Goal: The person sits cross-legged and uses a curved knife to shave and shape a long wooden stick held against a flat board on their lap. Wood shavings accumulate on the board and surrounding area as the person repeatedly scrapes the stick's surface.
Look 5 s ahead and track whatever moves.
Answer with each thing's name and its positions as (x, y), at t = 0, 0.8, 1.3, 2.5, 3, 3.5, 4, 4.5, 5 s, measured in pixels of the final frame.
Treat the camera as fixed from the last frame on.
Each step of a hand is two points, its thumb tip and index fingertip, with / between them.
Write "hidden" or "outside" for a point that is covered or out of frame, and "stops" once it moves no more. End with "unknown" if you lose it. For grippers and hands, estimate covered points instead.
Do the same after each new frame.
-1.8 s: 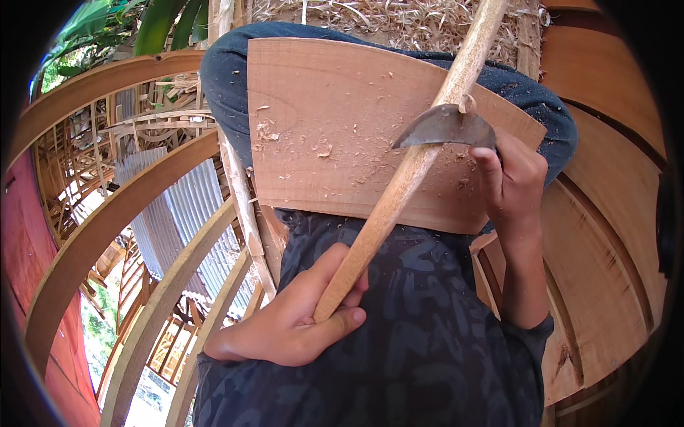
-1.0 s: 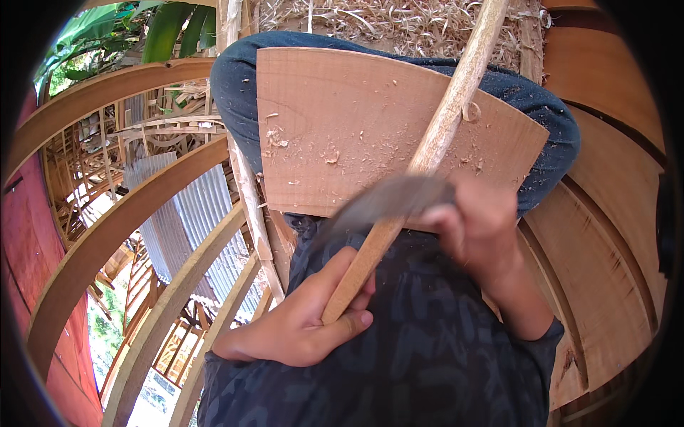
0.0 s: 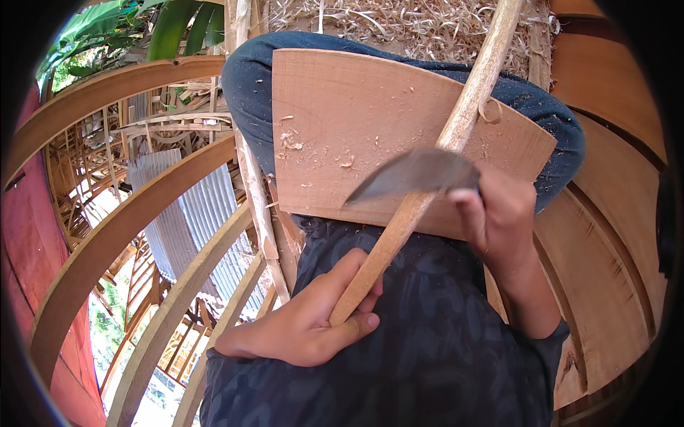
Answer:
long wooden stick: (453, 141) (433, 170) (440, 169) (452, 150) (448, 148) (421, 102) (430, 96) (438, 97) (436, 94)
curved knife: (425, 171) (448, 133) (471, 113) (418, 196) (382, 231) (444, 74) (447, 70) (391, 190) (402, 183)
left hand: (381, 326)/(379, 294) (373, 329)/(377, 300) (379, 329)/(383, 299) (367, 330)/(370, 297) (363, 330)/(364, 293) (316, 333)/(321, 296) (323, 335)/(324, 300) (330, 328)/(331, 295) (328, 334)/(329, 299)
right hand: (438, 191)/(477, 191) (446, 180)/(470, 193) (455, 174)/(485, 177) (464, 144)/(499, 163) (412, 240)/(449, 220) (470, 154)/(462, 177) (482, 134)/(473, 182) (466, 165)/(473, 199) (460, 191)/(466, 209)

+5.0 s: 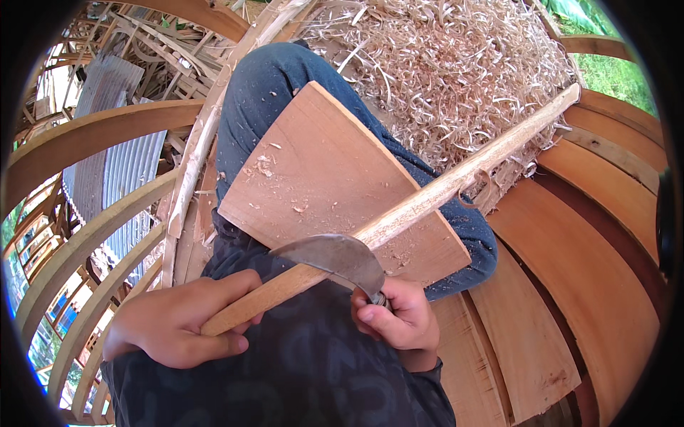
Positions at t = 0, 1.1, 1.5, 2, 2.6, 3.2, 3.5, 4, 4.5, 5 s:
long wooden stick: (411, 209) (407, 222) (407, 213) (414, 203) (426, 208) (415, 228) (426, 216) (426, 220) (423, 211) (419, 212)
curved knife: (345, 256) (464, 192) (317, 271) (365, 205) (401, 225) (426, 215) (457, 200) (355, 258) (427, 250) (451, 245)
left hand: (245, 354)/(252, 325) (248, 358)/(254, 330) (246, 356)/(249, 329) (249, 352)/(255, 325) (257, 357)/(260, 331) (273, 366)/(273, 345) (273, 359)/(270, 339) (274, 365)/(273, 343) (264, 359)/(263, 335) (267, 357)/(269, 335)
right hand: (389, 287)/(383, 295) (351, 315)/(362, 317) (421, 256)/(411, 280) (407, 253)/(402, 274) (397, 263)/(400, 258) (417, 251)/(425, 265) (445, 226)/(452, 247) (425, 239)/(439, 257) (425, 272)/(425, 270) (433, 265)/(441, 262)

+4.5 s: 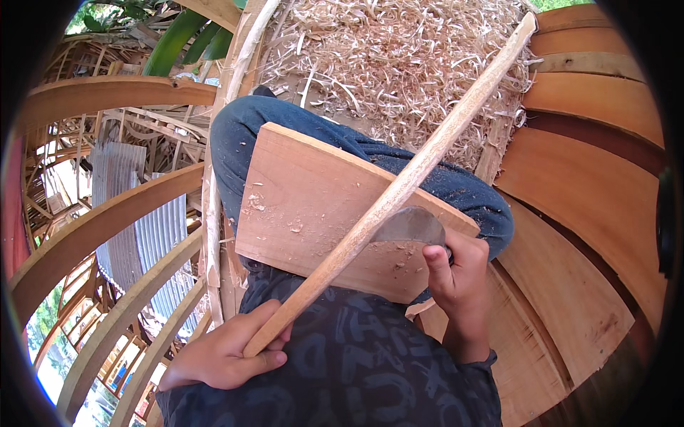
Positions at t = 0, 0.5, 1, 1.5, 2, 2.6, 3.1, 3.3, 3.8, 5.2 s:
long wooden stick: (400, 190) (394, 193) (395, 196) (397, 199) (405, 198) (407, 191) (406, 194) (418, 182) (411, 183) (398, 192)
curved knife: (415, 225) (443, 213) (447, 187) (378, 241) (407, 232) (377, 244) (399, 235) (422, 201) (399, 204) (369, 215)
left hand: (288, 359)/(284, 339) (289, 357)/(290, 338) (294, 353)/(293, 335) (297, 352)/(295, 335) (305, 351)/(300, 336) (304, 351)/(300, 335) (305, 354)/(301, 338) (307, 353)/(303, 337) (304, 351)/(300, 334) (298, 354)/(295, 334)
right hand: (415, 246)/(424, 245) (429, 238)/(440, 233) (441, 209)/(456, 229) (379, 262)/(420, 266) (400, 247)/(438, 252) (387, 257)/(413, 266) (399, 255)/(421, 260) (418, 222)/(443, 238) (403, 230)/(430, 249) (390, 225)/(418, 232)

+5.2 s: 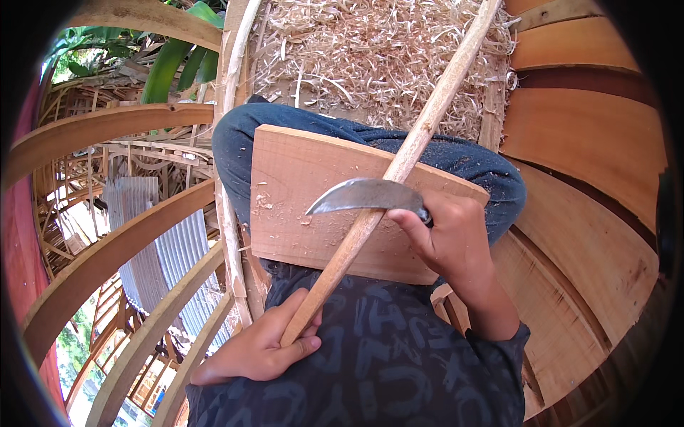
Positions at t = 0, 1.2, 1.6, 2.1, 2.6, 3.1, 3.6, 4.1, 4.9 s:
long wooden stick: (400, 168) (372, 169) (372, 174) (379, 186) (373, 192) (381, 190) (386, 186) (391, 170) (388, 172)
curved knife: (374, 194) (341, 225) (350, 225) (331, 257) (404, 163) (331, 254) (437, 115) (340, 199) (386, 145)
left hand: (321, 344)/(317, 324) (297, 355)/(296, 329) (297, 356)/(298, 331) (306, 363)/(307, 337) (307, 359)/(305, 333) (308, 365)/(311, 338) (313, 361)/(316, 333) (300, 364)/(303, 334) (295, 357)/(299, 329)
right hand: (395, 199)/(428, 205) (360, 244)/(398, 238) (363, 242)/(411, 235) (355, 258)/(395, 252) (390, 203)/(423, 213) (353, 263)/(393, 252) (422, 162)/(444, 184) (369, 220)/(399, 213) (402, 164)/(436, 177)

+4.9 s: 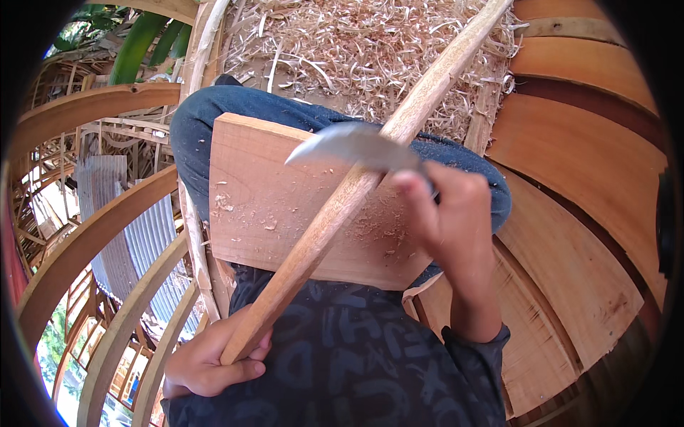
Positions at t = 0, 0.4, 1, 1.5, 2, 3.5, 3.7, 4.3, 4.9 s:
long wooden stick: (367, 176) (372, 170) (383, 168) (369, 170) (378, 175) (383, 181) (379, 183) (372, 175) (373, 177)
curved knife: (369, 147) (453, 71) (516, 108) (414, 128) (349, 209) (444, 111) (393, 151) (441, 91) (461, 70)
left hand: (264, 376)/(266, 347) (270, 372)/(271, 346) (268, 371)/(270, 348) (262, 355)/(262, 335) (267, 359)/(270, 339) (286, 358)/(284, 340) (280, 356)/(277, 337) (276, 357)/(273, 334) (275, 360)/(272, 338)
right hand: (387, 175)/(421, 187) (454, 97)/(465, 142) (514, 128)/(508, 173) (405, 166)/(443, 185) (366, 225)/(402, 222) (444, 132)/(457, 157) (396, 175)/(426, 187) (433, 123)/(450, 148) (463, 102)/(473, 141)

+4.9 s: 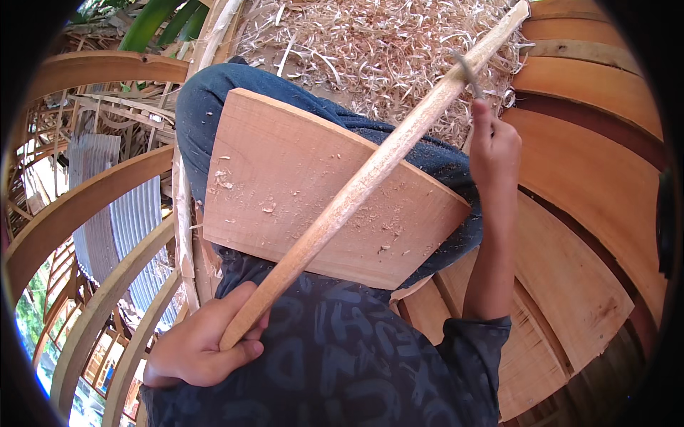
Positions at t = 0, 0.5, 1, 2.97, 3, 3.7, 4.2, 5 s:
long wooden stick: (378, 167) (371, 160) (369, 161) (361, 128) (369, 121) (376, 129) (370, 134) (372, 153)
curved knife: (468, 77) (429, 100) (397, 106) (387, 105) (420, 79) (513, 115) (497, 162) (327, 208)
left hand: (263, 350)/(261, 326) (252, 350)/(255, 327) (255, 344)/(255, 320) (238, 332)/(239, 312) (238, 331)/(239, 312) (241, 325)/(241, 304) (240, 325)/(238, 300) (264, 326)/(261, 309)
right hand: (468, 105)/(473, 145) (429, 124)/(441, 155) (411, 125)/(430, 148) (429, 108)/(441, 134) (437, 102)/(447, 132) (499, 125)/(488, 153) (492, 171)/(475, 197) (352, 219)/(394, 225)

